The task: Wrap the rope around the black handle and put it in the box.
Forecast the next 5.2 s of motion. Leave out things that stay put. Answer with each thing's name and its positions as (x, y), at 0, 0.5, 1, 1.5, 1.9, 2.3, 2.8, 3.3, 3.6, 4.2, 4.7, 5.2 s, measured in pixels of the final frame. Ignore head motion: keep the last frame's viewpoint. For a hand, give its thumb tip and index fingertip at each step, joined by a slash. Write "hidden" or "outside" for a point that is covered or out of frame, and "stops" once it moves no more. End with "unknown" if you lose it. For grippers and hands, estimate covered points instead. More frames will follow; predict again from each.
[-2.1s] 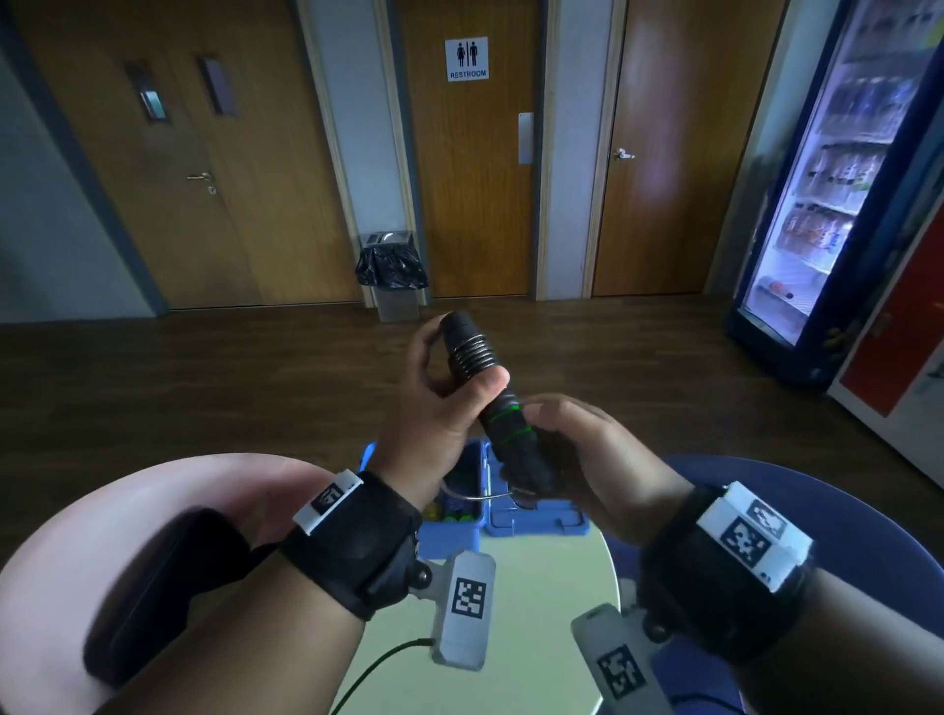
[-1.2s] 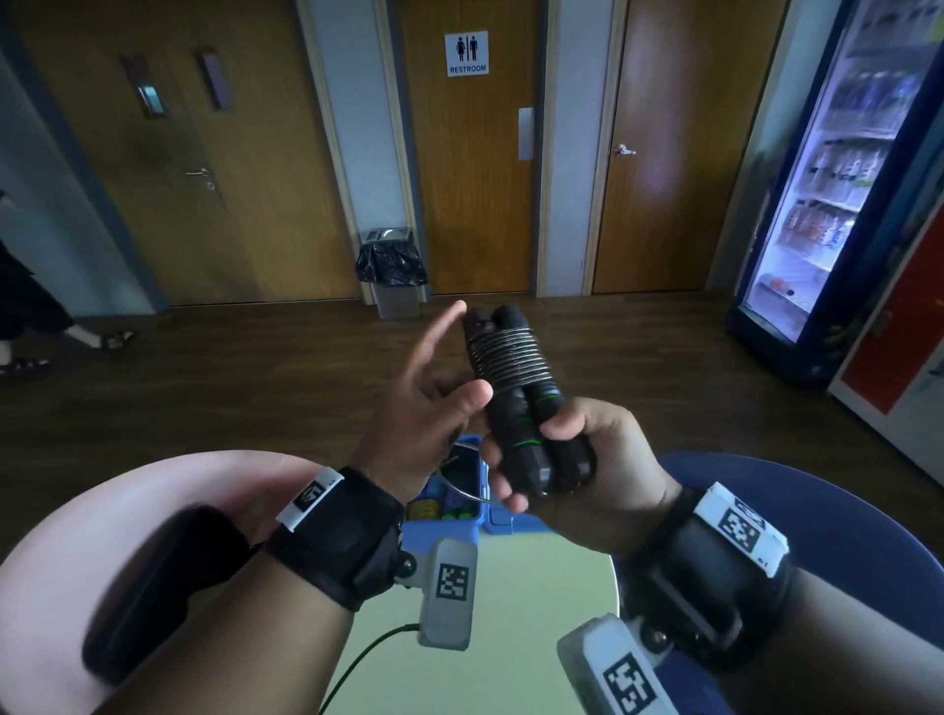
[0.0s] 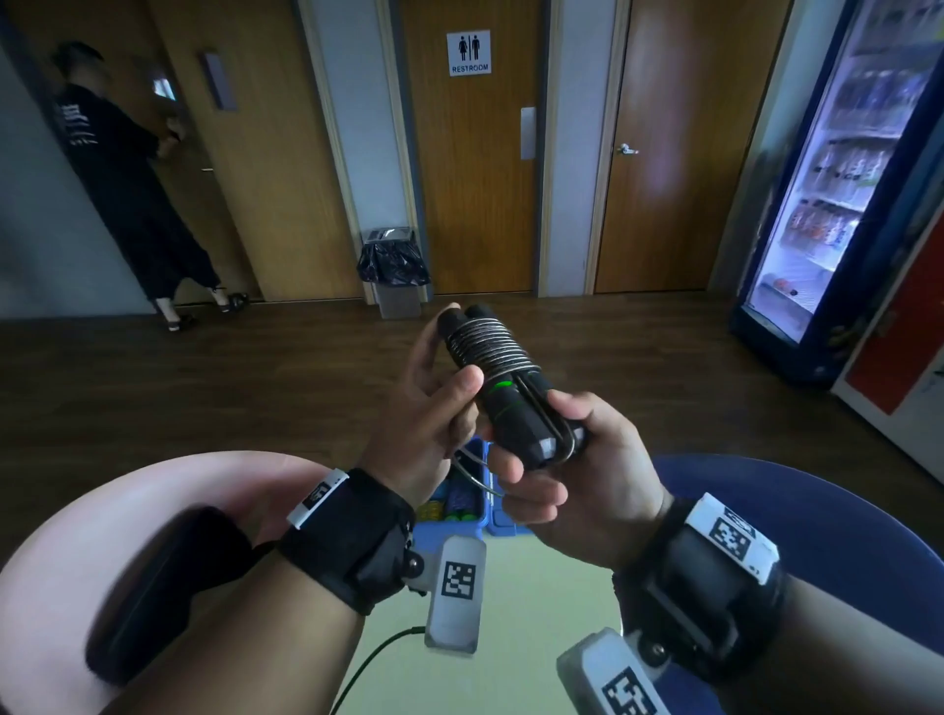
black jump rope with green-ringed handles: (509, 385) (481, 391) (502, 397) (520, 401) (523, 446) (519, 469) (452, 462) (449, 451) (461, 462) (486, 441) (482, 480) (491, 543)
left hand: (489, 361)/(468, 318) (495, 361)/(460, 329) (514, 383)/(465, 313) (486, 404)/(454, 312) (499, 476)/(493, 382) (515, 504)/(524, 439) (459, 435)/(466, 456) (452, 416)/(477, 441) (476, 426)/(480, 452) (494, 446)/(481, 408) (482, 439)/(505, 469) (517, 522)/(515, 513)
right hand: (534, 394)/(477, 421) (504, 412)/(477, 456) (516, 447)/(490, 443) (557, 428)/(495, 437) (557, 461)/(510, 494) (538, 421)/(515, 506) (498, 450)/(523, 482) (498, 474)/(494, 488) (512, 443)/(543, 482) (531, 464)/(579, 490) (529, 476)/(569, 501) (577, 470)/(603, 484)

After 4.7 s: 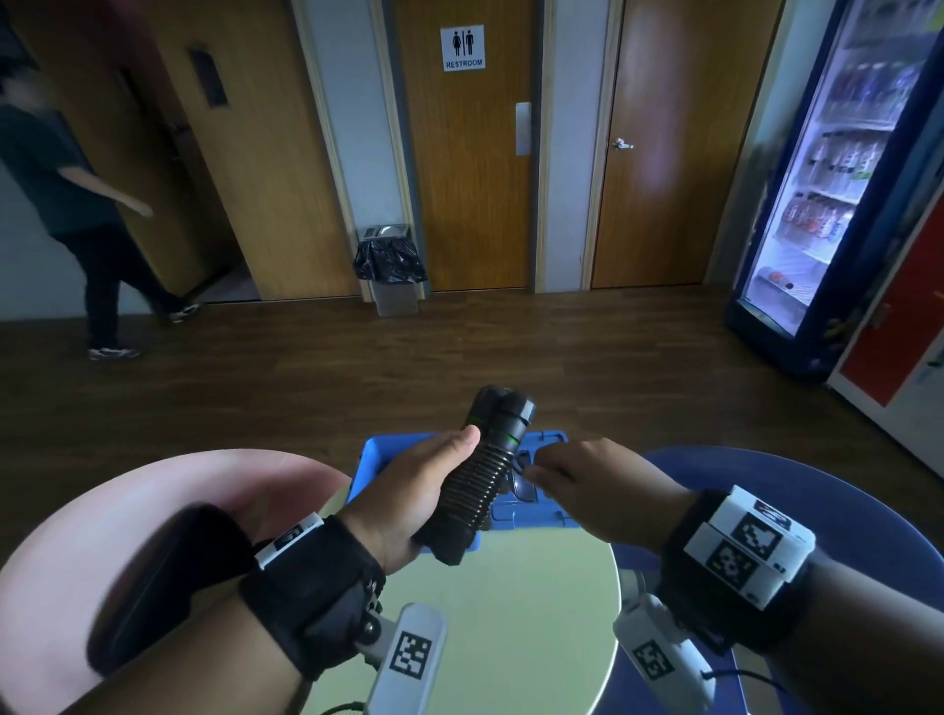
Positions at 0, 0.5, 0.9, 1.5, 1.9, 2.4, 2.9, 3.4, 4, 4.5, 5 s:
black jump rope with green-ringed handles: (478, 472) (487, 533) (520, 549) (646, 578) (613, 519) (457, 477) (434, 452) (472, 430) (432, 416) (420, 423) (440, 405)
left hand: (478, 431)/(501, 460) (512, 512)/(511, 504) (537, 521)/(548, 507) (654, 551)/(674, 550) (617, 474)/(641, 505) (444, 437)/(473, 456) (421, 414)/(452, 431) (460, 391)/(494, 411) (440, 377)/(446, 384) (437, 392)/(422, 407) (466, 388)/(446, 403)
right hand: (525, 467)/(564, 491) (571, 460)/(598, 474) (590, 478)/(618, 504) (697, 557)/(684, 597) (599, 617)/(643, 558) (428, 563)/(471, 487) (419, 530)/(469, 518) (469, 496)/(484, 496) (465, 443)/(458, 467) (462, 450)/(456, 488) (471, 441)/(473, 461)

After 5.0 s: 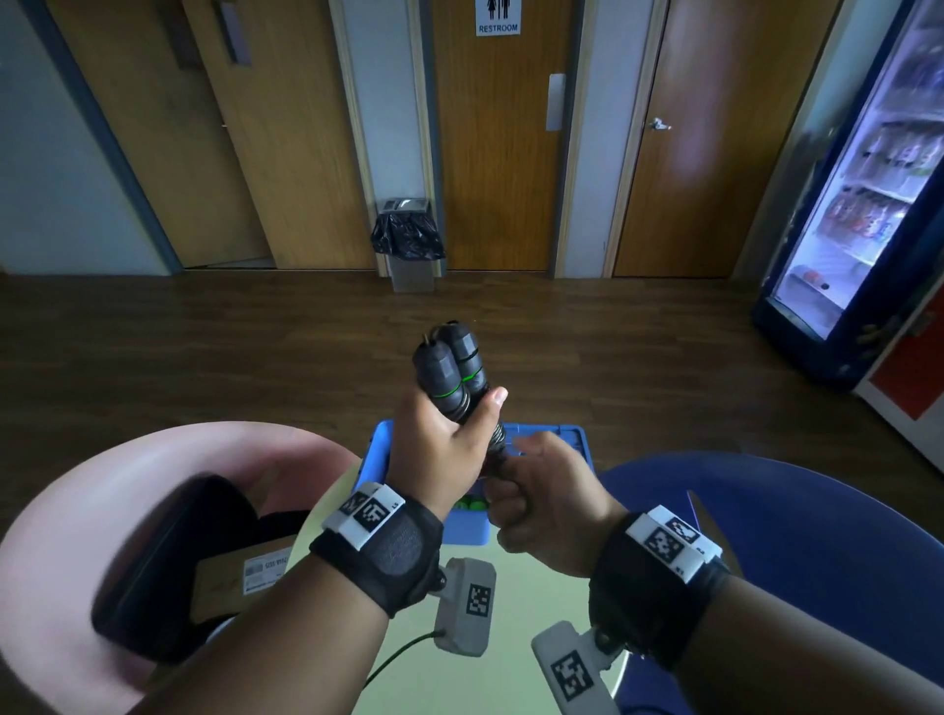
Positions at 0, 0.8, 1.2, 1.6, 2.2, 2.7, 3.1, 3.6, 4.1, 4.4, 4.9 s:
black jump rope with green-ringed handles: (465, 404) (464, 413) (463, 429) (471, 419) (326, 369) (328, 382) (313, 348) (278, 353) (232, 362) (253, 380) (247, 382)
left hand: (495, 387)/(472, 402) (497, 412)/(465, 402) (494, 428)/(461, 409) (512, 440)/(495, 417) (361, 371)/(355, 375) (354, 366)/(352, 384) (298, 293)/(324, 349) (276, 306)/(295, 305) (259, 324)/(278, 311) (271, 321)/(295, 329) (265, 316)/(298, 330)
right hand: (497, 447)/(497, 468) (492, 419)/(502, 474) (491, 435)/(498, 492) (505, 414)/(493, 497) (367, 501)/(375, 462) (320, 391)/(338, 327) (314, 326)/(340, 353) (303, 324)/(297, 352) (286, 308)/(295, 321) (289, 329)/(282, 339) (258, 323)/(268, 341)

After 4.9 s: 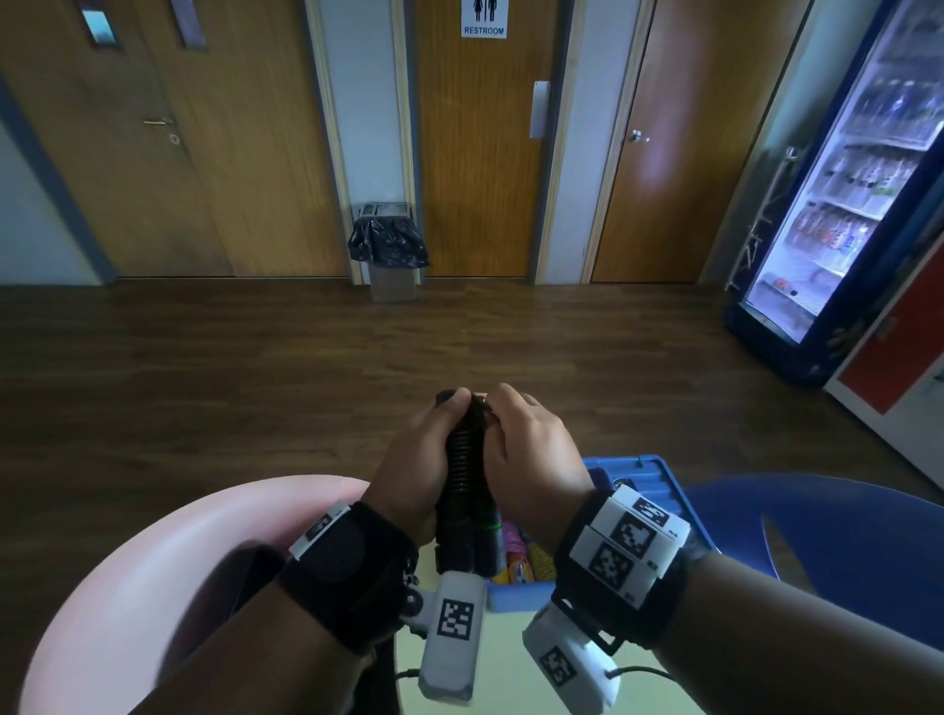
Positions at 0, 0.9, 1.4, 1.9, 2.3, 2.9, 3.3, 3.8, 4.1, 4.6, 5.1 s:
black jump rope with green-ringed handles: (465, 484) (445, 487) (442, 456) (510, 432) (603, 430) (710, 456) (750, 465) (727, 468) (734, 476) (703, 457) (710, 473)
left hand: (464, 392)/(500, 406) (458, 397)/(479, 417) (467, 416)/(461, 383) (472, 397)/(479, 389) (571, 403)/(582, 388) (648, 423)/(656, 417) (763, 434)/(763, 441) (711, 444)/(707, 449) (716, 444)/(725, 446) (634, 451)/(648, 454) (650, 442)/(649, 452)
right hand: (491, 411)/(487, 428) (467, 454)/(461, 459) (469, 438)/(472, 465) (516, 445)/(528, 436) (603, 455)/(619, 410) (731, 477)/(741, 442) (758, 474)/(756, 456) (742, 475)/(718, 457) (726, 488)/(719, 488) (733, 472)/(741, 434) (736, 492)/(730, 461)

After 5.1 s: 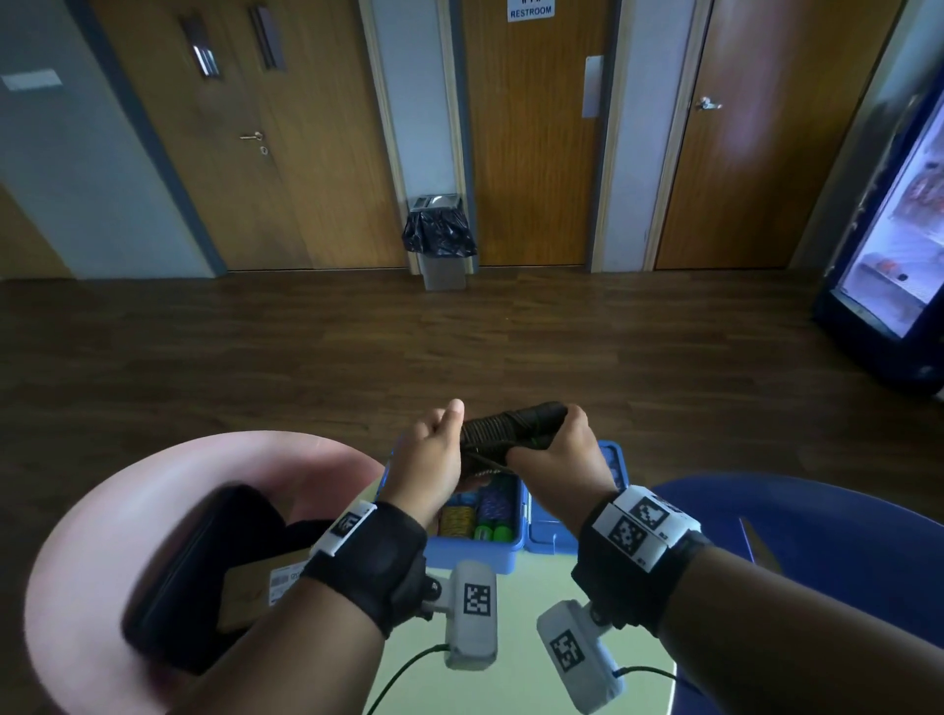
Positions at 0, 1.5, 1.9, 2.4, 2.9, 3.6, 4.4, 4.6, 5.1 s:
black jump rope with green-ringed handles: (504, 433) (459, 423) (438, 376) (386, 406) (298, 359) (253, 359) (195, 365) (189, 361) (179, 341)
left hand: (449, 399)/(462, 412) (463, 456)/(459, 431) (472, 421)/(424, 356) (404, 423)/(429, 392) (326, 388)/(330, 349) (242, 363)/(276, 335) (195, 367)/(232, 333) (190, 365)/(229, 328) (168, 339)/(232, 314)
right hand: (505, 449)/(530, 423) (486, 425)/(498, 401) (454, 377)/(450, 412) (425, 393)/(419, 421) (340, 340)/(351, 364) (293, 378)/(286, 372) (215, 372)/(244, 376) (222, 370)/(236, 352) (229, 341)/(211, 358)

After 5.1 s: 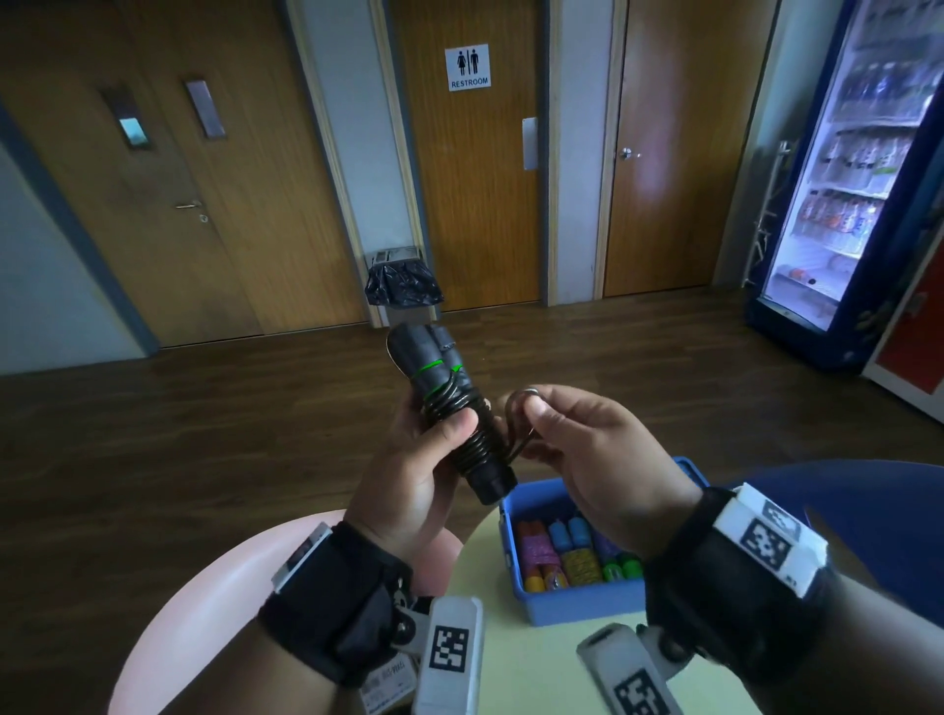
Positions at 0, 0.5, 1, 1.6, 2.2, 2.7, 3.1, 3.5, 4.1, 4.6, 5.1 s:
black jump rope with green-ringed handles: (453, 411) (472, 412) (480, 420) (481, 408) (472, 404) (472, 402) (475, 409) (477, 400) (471, 401) (480, 394) (479, 392)
left hand: (476, 408)/(470, 377) (494, 412)/(480, 375) (500, 423)/(496, 384) (477, 402)/(503, 380) (481, 395)/(518, 383) (474, 397)/(510, 391) (479, 407)/(496, 386) (476, 390)/(498, 376) (477, 385)/(496, 366) (486, 395)/(506, 360) (493, 402)/(508, 360)
right hand: (524, 401)/(499, 423) (509, 403)/(510, 405) (522, 429)/(518, 432) (536, 407)/(523, 380) (522, 404)/(497, 390) (535, 394)/(527, 399) (502, 429)/(509, 423) (532, 394)/(524, 406) (524, 407)/(514, 388) (535, 397)/(518, 386) (532, 408)/(511, 395)

